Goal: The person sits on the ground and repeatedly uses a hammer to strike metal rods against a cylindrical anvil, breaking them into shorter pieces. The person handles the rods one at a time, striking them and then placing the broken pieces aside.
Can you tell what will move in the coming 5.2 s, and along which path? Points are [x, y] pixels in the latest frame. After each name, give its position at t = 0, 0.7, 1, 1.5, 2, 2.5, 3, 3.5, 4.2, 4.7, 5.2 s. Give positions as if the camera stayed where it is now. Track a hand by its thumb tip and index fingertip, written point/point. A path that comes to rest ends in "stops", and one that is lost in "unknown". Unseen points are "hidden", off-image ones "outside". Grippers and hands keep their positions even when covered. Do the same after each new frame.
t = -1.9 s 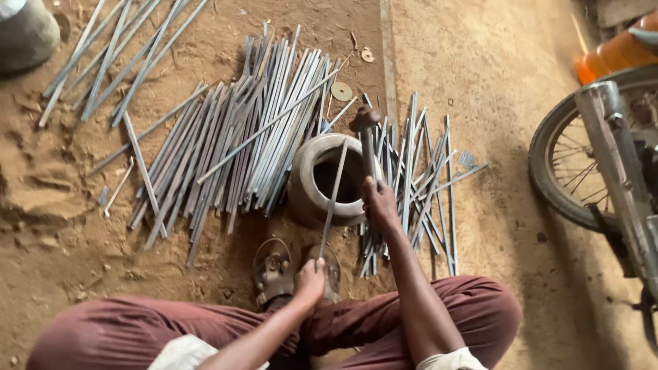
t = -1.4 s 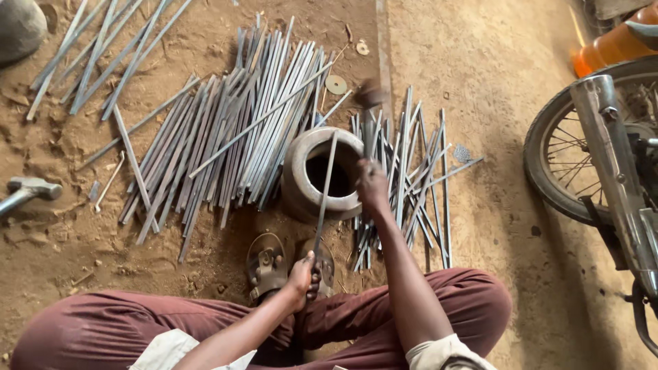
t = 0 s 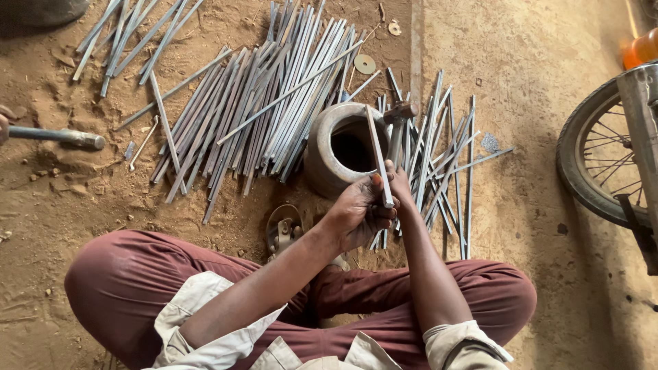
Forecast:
hammer with rusty head and steel handle: [396, 146] [397, 144] [396, 144] [394, 148] [396, 148] [420, 117] [446, 122] [403, 161] [404, 151] [404, 149] [400, 160]
square steel rod: [378, 154] [378, 156] [378, 157] [367, 158] [361, 166] [359, 160] [363, 161] [369, 169] [390, 143] [389, 141] [371, 156]
left hand: [373, 174]/[391, 181] [372, 172]/[383, 185] [372, 173]/[384, 184] [359, 191]/[371, 201] [355, 218]/[360, 226] [350, 220]/[343, 230] [346, 222]/[344, 232] [355, 211]/[361, 229] [395, 167]/[407, 176] [392, 163]/[408, 176] [360, 203]/[359, 212]
right hand: [390, 160]/[384, 169] [389, 159]/[382, 170] [390, 159]/[382, 169] [388, 159]/[383, 169] [389, 161]/[383, 169] [398, 145]/[391, 152] [421, 152]/[412, 163] [396, 174]/[394, 191] [398, 175]/[392, 183] stops

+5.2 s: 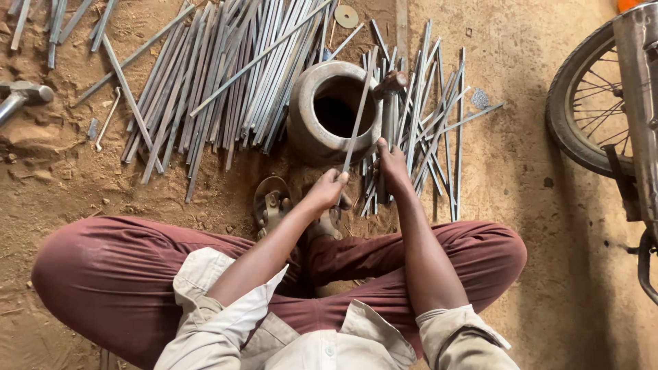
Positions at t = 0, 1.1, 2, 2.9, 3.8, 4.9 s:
hammer with rusty head and steel handle: [390, 123] [386, 123] [493, 162] [412, 156] [369, 171] [367, 170]
square steel rod: [358, 121] [356, 122] [331, 86] [316, 107] [329, 132] [331, 137]
left hand: [347, 173]/[347, 182] [349, 186]/[346, 184] [332, 82]/[327, 83] [308, 177]/[294, 161] [322, 174]/[330, 174] [323, 162]/[337, 165]
right hand: [382, 139]/[378, 153] [379, 142]/[378, 155] [488, 178]/[465, 177] [415, 169]/[395, 176] [351, 181]/[353, 195] [348, 182]/[350, 191]

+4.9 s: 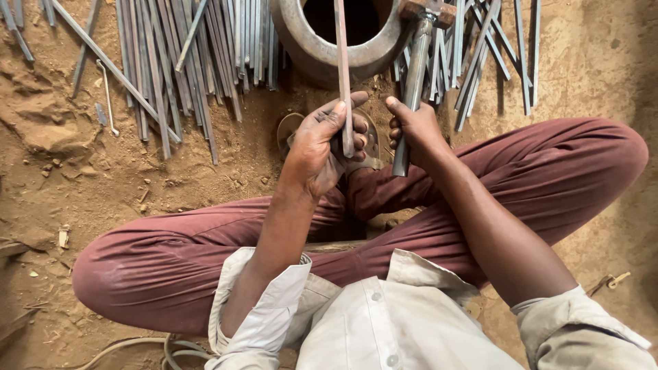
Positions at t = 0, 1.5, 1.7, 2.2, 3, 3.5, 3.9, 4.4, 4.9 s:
hammer with rusty head and steel handle: [415, 74] [413, 53] [421, 53] [418, 53] [415, 60] [418, 58] [421, 55] [424, 37] outside
square steel rod: [342, 57] [340, 54] [341, 55] [340, 58] [348, 67] [349, 67] [347, 66] [340, 74] [342, 55]
left hand: [338, 103]/[362, 95] [346, 111]/[359, 106] [346, 113]/[359, 108] [347, 111]/[361, 109] [371, 121]/[359, 117] [369, 122]/[358, 120] [359, 121]/[366, 119] [343, 141]/[350, 150] [346, 139]/[352, 147]
right hand: [389, 100]/[395, 110] [397, 88]/[416, 83] [401, 86]/[417, 82] [400, 87]/[414, 82] [398, 87]/[411, 81] [399, 87]/[413, 81] [400, 85]/[415, 80] [404, 66]/[422, 56] outside

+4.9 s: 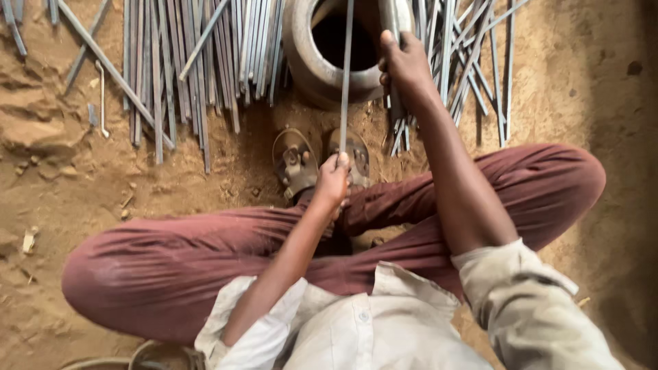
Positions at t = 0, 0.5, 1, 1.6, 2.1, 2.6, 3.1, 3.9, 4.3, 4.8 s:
hammer with rusty head and steel handle: [396, 18] [371, 24] [362, 26] [416, 22] [406, 30] [394, 57] [403, 51] [422, 38] [399, 28] [403, 39]
square steel rod: [347, 82] [346, 87] [345, 84] [352, 74] [346, 86] [367, 77] [382, 62] [343, 58] [326, 35] [340, 19]
left hand: [346, 156]/[351, 164] [344, 149]/[348, 165] [345, 151]/[349, 166] [346, 149]/[349, 164] [338, 145]/[355, 151] [353, 113]/[381, 105] [362, 73]/[403, 67] [351, 122]/[348, 129] [333, 111]/[335, 122] [338, 83]/[358, 88]
right hand: [384, 38]/[386, 41] [370, 44]/[372, 55] [363, 51]/[360, 64] [429, 41]/[417, 33] [397, 48]/[388, 61] [394, 59]/[387, 70] [384, 60]/[375, 64] [406, 41]/[398, 38] [391, 57]/[396, 51] [394, 77]/[401, 80]

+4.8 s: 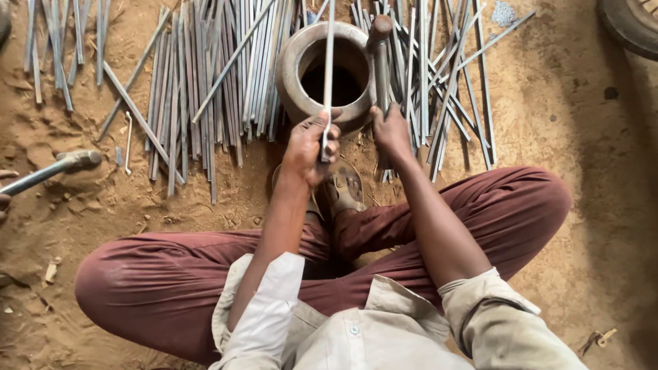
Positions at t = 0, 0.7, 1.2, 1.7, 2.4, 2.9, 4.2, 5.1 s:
hammer with rusty head and steel handle: [381, 78] [368, 75] [378, 86] [376, 95] [374, 99] [374, 97] [379, 81] [376, 79]
square steel rod: [329, 67] [404, 82] stops
square steel rod: hidden hidden hidden hidden hidden [208, 106] outside outside
long grey steel rod: [239, 51] [239, 51] [239, 51] [236, 44] [262, 45] stops
left hand: [322, 110]/[339, 113] [409, 119]/[402, 110] [211, 124]/[204, 119] [222, 153]/[198, 143] [218, 151]/[212, 156] [221, 113]/[209, 122] outside outside
right hand: [376, 109]/[384, 111] [359, 116]/[376, 112] [366, 115]/[376, 121] [363, 121]/[370, 128] [362, 125]/[369, 131] [363, 124]/[371, 132] [368, 109]/[379, 113] [363, 106]/[376, 107]

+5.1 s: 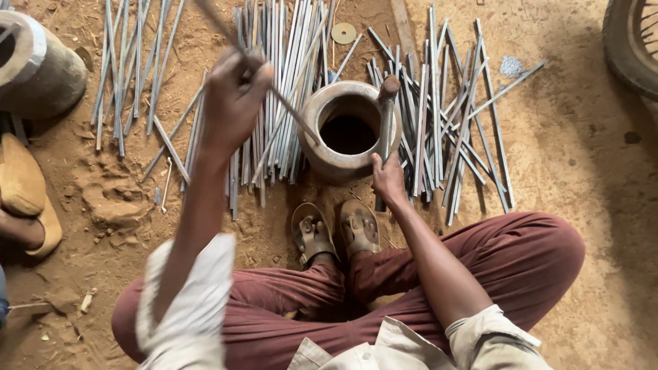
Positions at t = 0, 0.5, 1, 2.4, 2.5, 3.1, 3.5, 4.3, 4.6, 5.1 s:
hammer with rusty head and steel handle: [387, 127] [384, 125] [385, 123] [370, 76] [398, 51] [395, 63] [349, 91] [366, 100] [374, 90] [347, 102]
square steel rod: [252, 64] [284, 232] [309, 184] [301, 155] [301, 157] [300, 159] [299, 158] [300, 169] [298, 159] [296, 158]
left hand: [269, 65]/[265, 76] [272, 226]/[287, 234] [310, 213]/[317, 215] [283, 183]/[283, 195] [283, 188]/[284, 201] [280, 188]/[279, 198] [281, 186]/[281, 199] [291, 184]/[297, 204] [281, 187]/[280, 200] [281, 184]/[279, 194]
right hand: [375, 153]/[388, 152] [375, 149]/[388, 150] [376, 148]/[386, 149] [373, 98]/[372, 113] [400, 66]/[390, 78] [395, 82]/[389, 97] [355, 110]/[363, 121] [369, 115]/[376, 129] [377, 96]/[372, 114] [351, 112]/[359, 120]

